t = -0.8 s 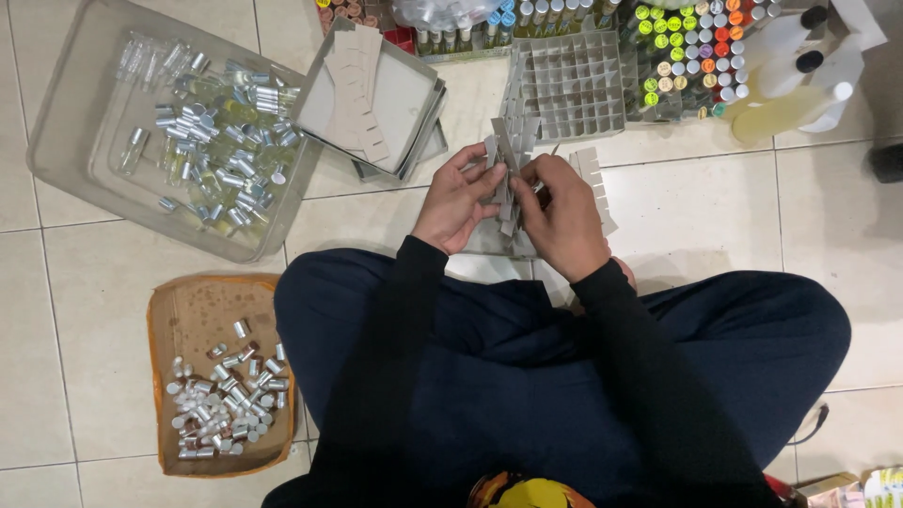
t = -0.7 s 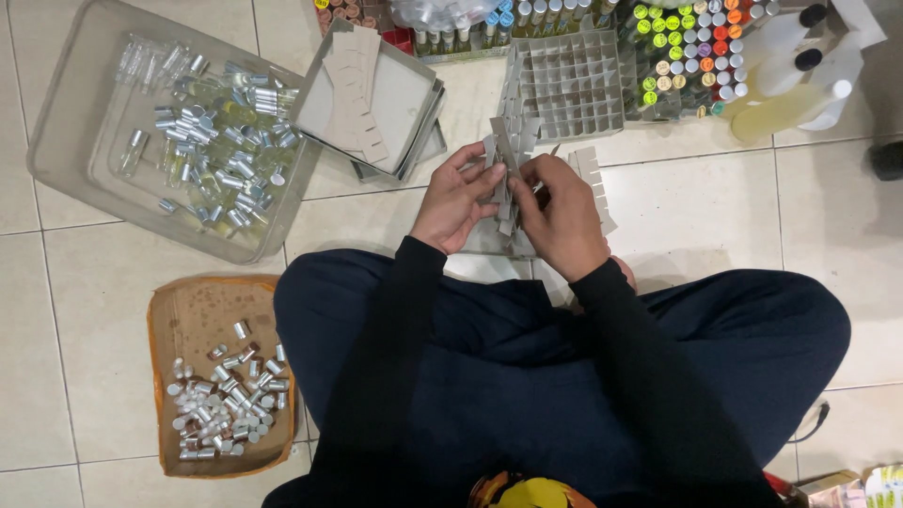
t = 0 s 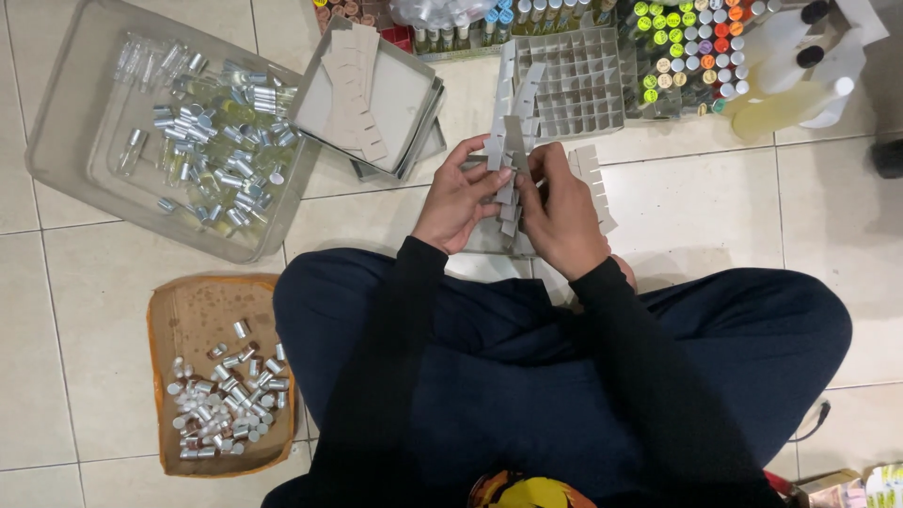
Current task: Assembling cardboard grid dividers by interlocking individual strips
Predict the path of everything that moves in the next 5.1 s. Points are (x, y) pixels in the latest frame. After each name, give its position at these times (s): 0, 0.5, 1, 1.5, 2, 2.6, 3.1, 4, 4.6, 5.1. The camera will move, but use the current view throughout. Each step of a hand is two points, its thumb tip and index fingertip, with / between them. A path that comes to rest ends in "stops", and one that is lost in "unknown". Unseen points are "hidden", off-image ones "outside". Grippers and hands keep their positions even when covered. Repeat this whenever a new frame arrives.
left hand: (509, 173)/(496, 141) (511, 172)/(499, 143) (512, 174)/(501, 143) (506, 163)/(503, 143) (504, 157)/(508, 137) (503, 160)/(507, 142) (504, 161)/(509, 145) (502, 162)/(507, 145) (503, 164)/(509, 150) (504, 164)/(514, 153)

